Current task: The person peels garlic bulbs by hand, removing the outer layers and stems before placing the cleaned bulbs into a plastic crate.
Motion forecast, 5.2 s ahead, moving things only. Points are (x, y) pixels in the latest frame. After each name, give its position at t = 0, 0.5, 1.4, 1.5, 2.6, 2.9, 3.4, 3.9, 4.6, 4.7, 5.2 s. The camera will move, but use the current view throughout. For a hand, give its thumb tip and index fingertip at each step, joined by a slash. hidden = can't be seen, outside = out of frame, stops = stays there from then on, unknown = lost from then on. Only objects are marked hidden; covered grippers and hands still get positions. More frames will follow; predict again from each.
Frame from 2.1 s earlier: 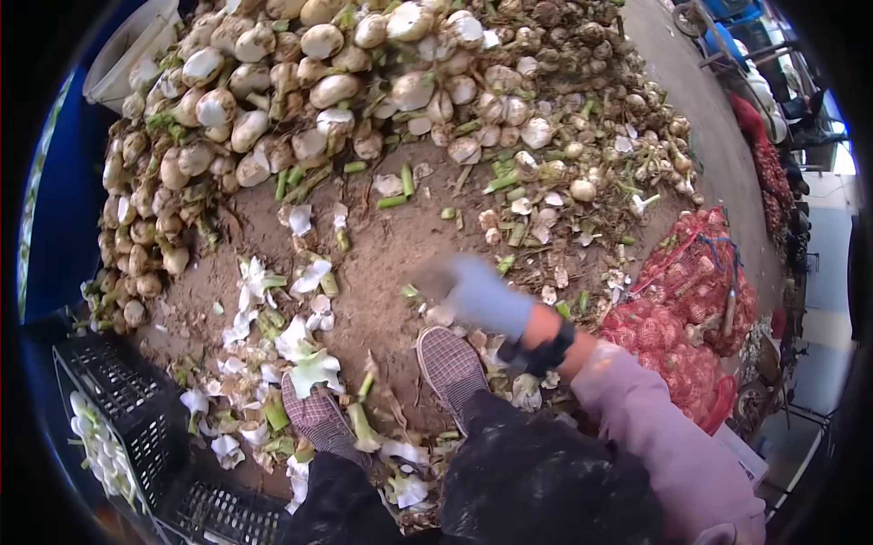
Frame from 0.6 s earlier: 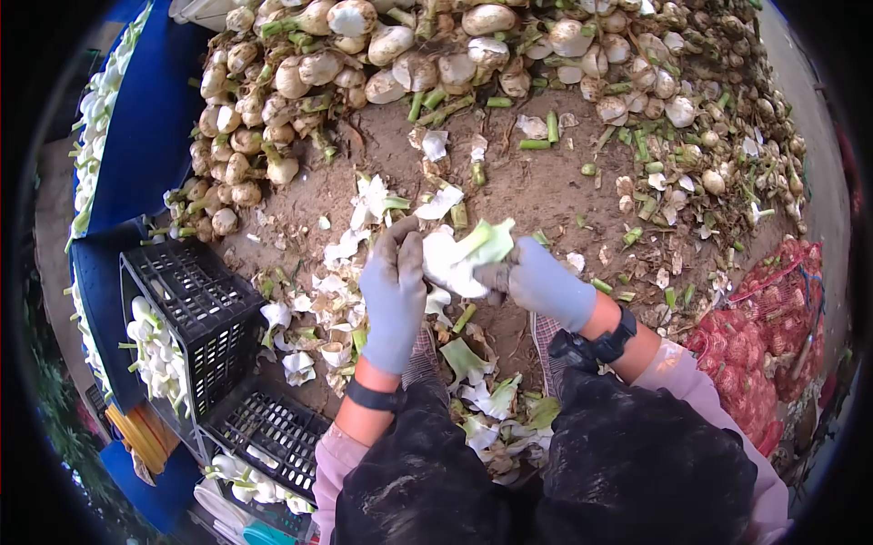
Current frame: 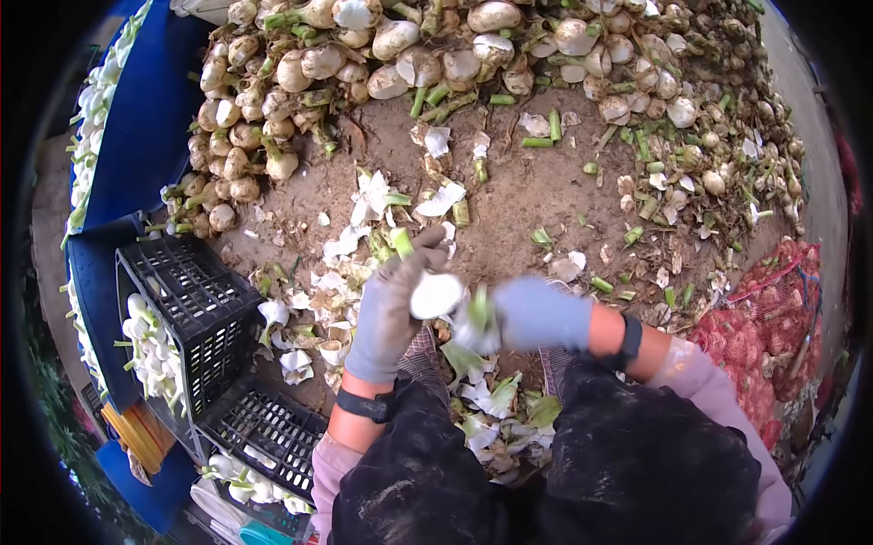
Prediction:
garlic bulb: (435, 294) (145, 325) hidden hidden hidden hidden hidden hidden hidden hidden hidden
garlic bulb with long stem: (712, 183) (712, 183) (473, 254) (475, 263) (455, 291) (431, 269) (448, 281) (396, 265) hidden hidden hidden
garlic bulb: hidden hidden hidden hidden hidden hidden hidden hidden (637, 202) (535, 247) (456, 249)
left hand: (419, 257)/(444, 252) (176, 349)/(178, 292) (494, 278)/(481, 218) (488, 283)/(482, 223) (438, 284)/(450, 269) (437, 277)/(429, 238) (441, 277)/(436, 250) (374, 260)/(384, 246) (441, 260)/(422, 211) (519, 285)/(508, 215) (475, 271)/(461, 222)
right hand: (505, 330)/(502, 322) (615, 228)/(604, 193) (516, 248)/(504, 243) (511, 245)/(500, 244) (483, 275)/(473, 263) (456, 277)/(453, 271) (462, 293)/(459, 284) (514, 382)/(506, 376) (647, 204)/(649, 188) (575, 229)/(573, 202) (493, 241)/(493, 263)

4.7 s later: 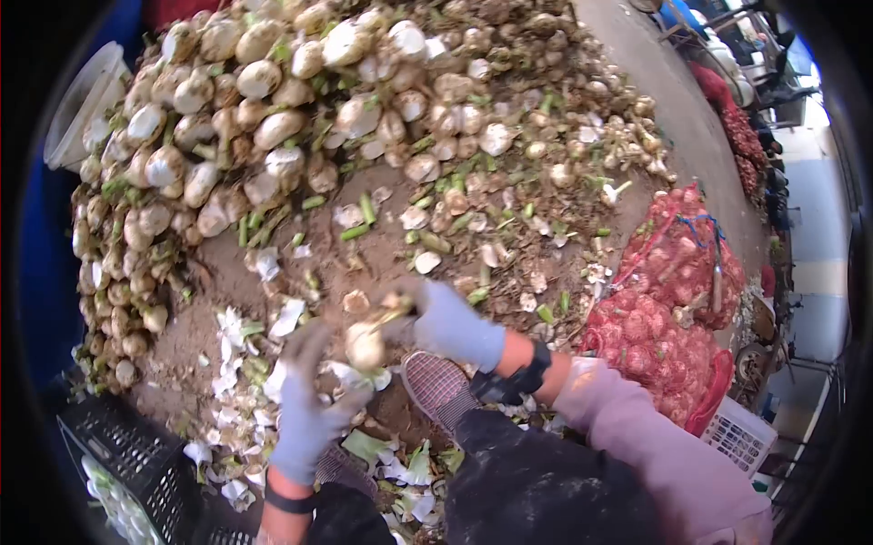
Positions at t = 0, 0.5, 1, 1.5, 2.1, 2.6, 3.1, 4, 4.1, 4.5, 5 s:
garlic bulb: (364, 343) (296, 371) (296, 383) (273, 400) (230, 392) hidden hidden hidden hidden hidden hidden
garlic bulb: hidden hidden hidden hidden hidden hidden (310, 349) (298, 377) (300, 379) (301, 390) (148, 436)
left hand: (355, 386)/(320, 332) (312, 388)/(294, 344) (258, 398)/(277, 360) (242, 385)/(236, 366) (200, 402)/(212, 374) unknown
right hand: (396, 313)/(388, 288) (322, 354)/(333, 370) (313, 355)/(321, 364) (300, 410)/(285, 397) (406, 463)/(396, 465) (552, 161)/(569, 128) (331, 327)/(321, 296) (316, 376)/(313, 370) (315, 385)/(310, 378) (362, 378)/(368, 362) (403, 339)/(384, 326)

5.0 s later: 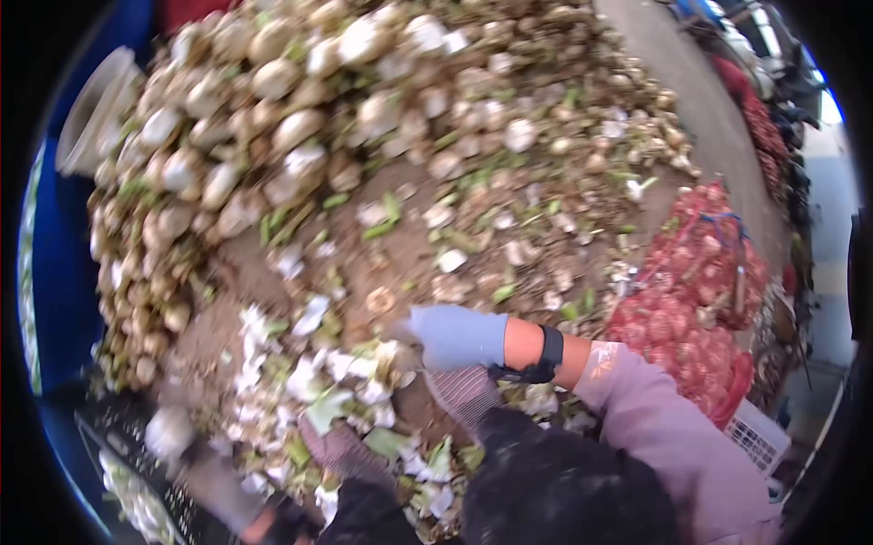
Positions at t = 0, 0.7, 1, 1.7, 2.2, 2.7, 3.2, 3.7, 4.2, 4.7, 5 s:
garlic bulb: hidden (560, 122) (470, 245) (347, 356) (325, 361) (283, 383) (258, 393) (266, 398) (279, 419) (282, 410) (250, 406)
left hand: (179, 437)/(174, 405) (224, 333)/(236, 313) (383, 340)/(357, 299) (344, 360)/(336, 330) (346, 381)/(303, 323) (304, 398)/(272, 355) (233, 406)/(246, 368) (251, 390)/(247, 369) (262, 410)/(278, 397) (250, 399)/(272, 378) (226, 399)/(242, 375)
right hand: (426, 338)/(407, 325) (559, 119)/(567, 118) (485, 239)/(476, 226) (373, 337)/(369, 337) (318, 344)/(352, 358) (283, 366)/(301, 376) (281, 379)/(273, 355) (301, 405)/(303, 394) (329, 323)/(323, 320) (311, 389)/(288, 380) (330, 445)/(305, 432)

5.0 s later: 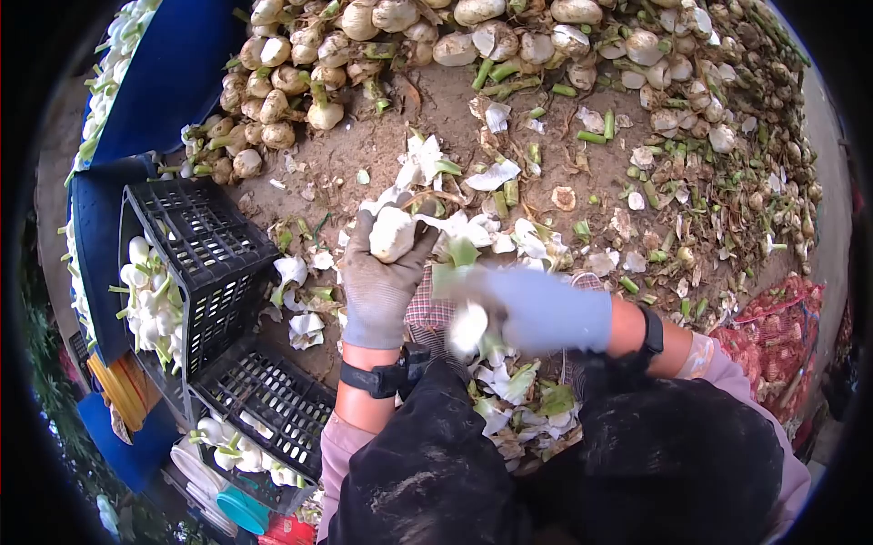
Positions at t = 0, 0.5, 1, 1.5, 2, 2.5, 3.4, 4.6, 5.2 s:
garlic bulb: (391, 233) (380, 220) hidden hidden hidden hidden hidden hidden hidden
small garlic bulb: hidden hidden hidden (530, 226) (509, 230) (492, 227) (448, 217) (159, 241) hidden
left hand: (366, 213)/(399, 196) (361, 218)/(386, 199) (306, 232)/(332, 184) (535, 243)/(527, 199) (508, 242)/(505, 202) (496, 218)/(499, 198) (419, 202)/(445, 191) (196, 276)/(203, 211) (522, 242)/(516, 223)
right hand: (481, 311)/(459, 285) (477, 331)/(449, 329) (683, 267)/(684, 254) (544, 206)/(543, 229) (530, 219)/(529, 223) (515, 233)/(507, 220) (537, 362)/(509, 354) (672, 162)/(678, 144) (687, 188)/(695, 182)

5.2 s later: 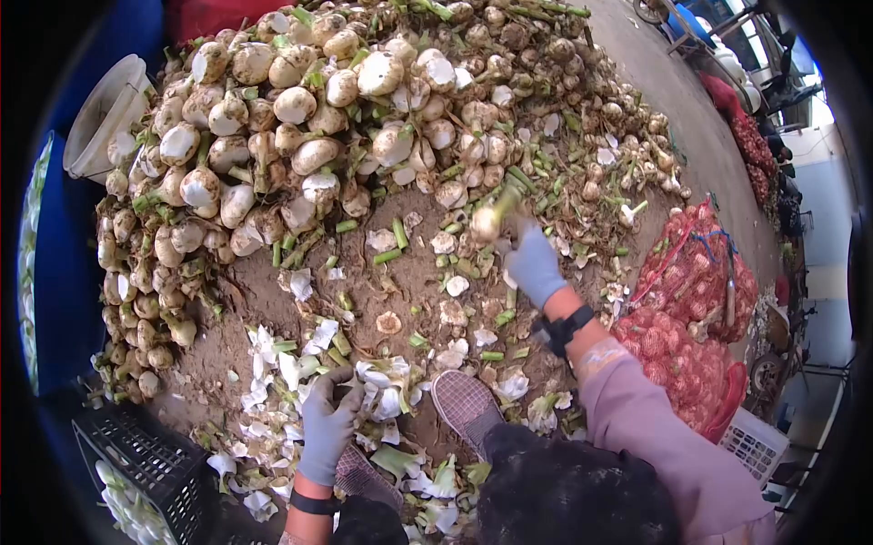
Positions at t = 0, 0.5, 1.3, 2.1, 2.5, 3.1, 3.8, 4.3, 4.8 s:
garlic bulb: (486, 222) (367, 373) (297, 395) (284, 447) (120, 516) hidden hidden hidden hidden
garlic bulb: (452, 193) (452, 193) (452, 193) (452, 193) (452, 193) (327, 380) (338, 389) (318, 393) (332, 401)
left hand: (356, 390)/(349, 374) (375, 389)/(343, 344) (278, 404)/(274, 368) (236, 449)/(255, 433) (138, 533)/(113, 486) (332, 399)/(311, 370) (335, 416)/(317, 382) (278, 415)/(286, 377) (307, 408)/(298, 390)
right hand: (499, 242)/(507, 228) (374, 382)/(381, 353) (327, 389)/(330, 378) (376, 406)/(377, 396) (394, 359)/(378, 342) (350, 390)/(331, 350) (332, 386)/(350, 407) (347, 393)/(352, 388) (343, 406)/(338, 405)

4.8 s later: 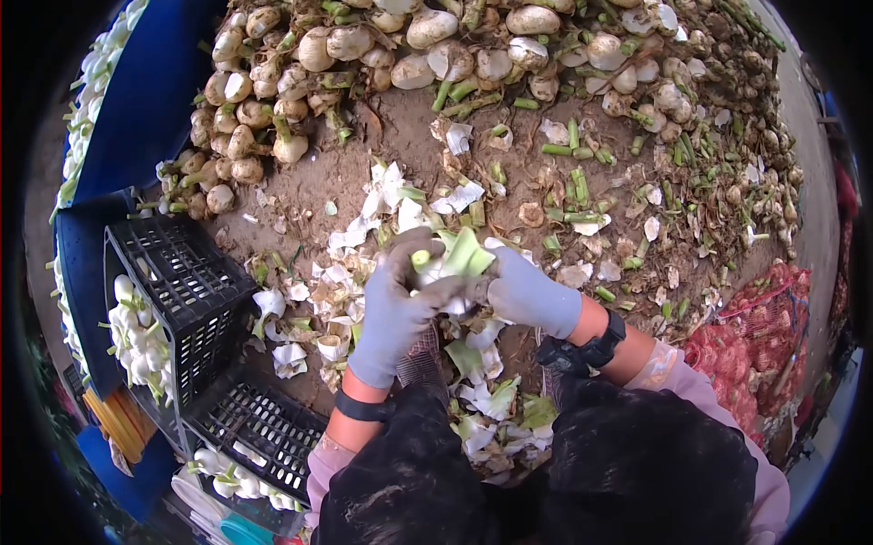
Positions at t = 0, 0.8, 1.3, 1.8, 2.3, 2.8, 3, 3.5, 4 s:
garlic bulb: hidden (645, 105) (499, 250) (471, 241) (454, 259) (421, 253) (370, 242) hidden hidden
garlic bulb: hidden hidden (651, 131) (651, 131) (651, 131) (651, 131) (651, 131) (648, 129) (491, 243)
left hand: (441, 261)/(433, 239) (242, 272)/(258, 207) (516, 271)/(501, 221) (439, 226)/(480, 213) (436, 228)/(431, 212) (385, 233)/(408, 213) (338, 233)/(362, 217) (211, 257)/(231, 203) (505, 267)/(494, 204)
right hand: (464, 278)/(455, 275) (638, 119)/(635, 100) (526, 224)/(515, 233) (503, 256)/(519, 252) (472, 293)/(463, 269) (520, 335)/(514, 318) (503, 339)/(499, 303) (657, 142)/(655, 117) (508, 225)/(495, 222)

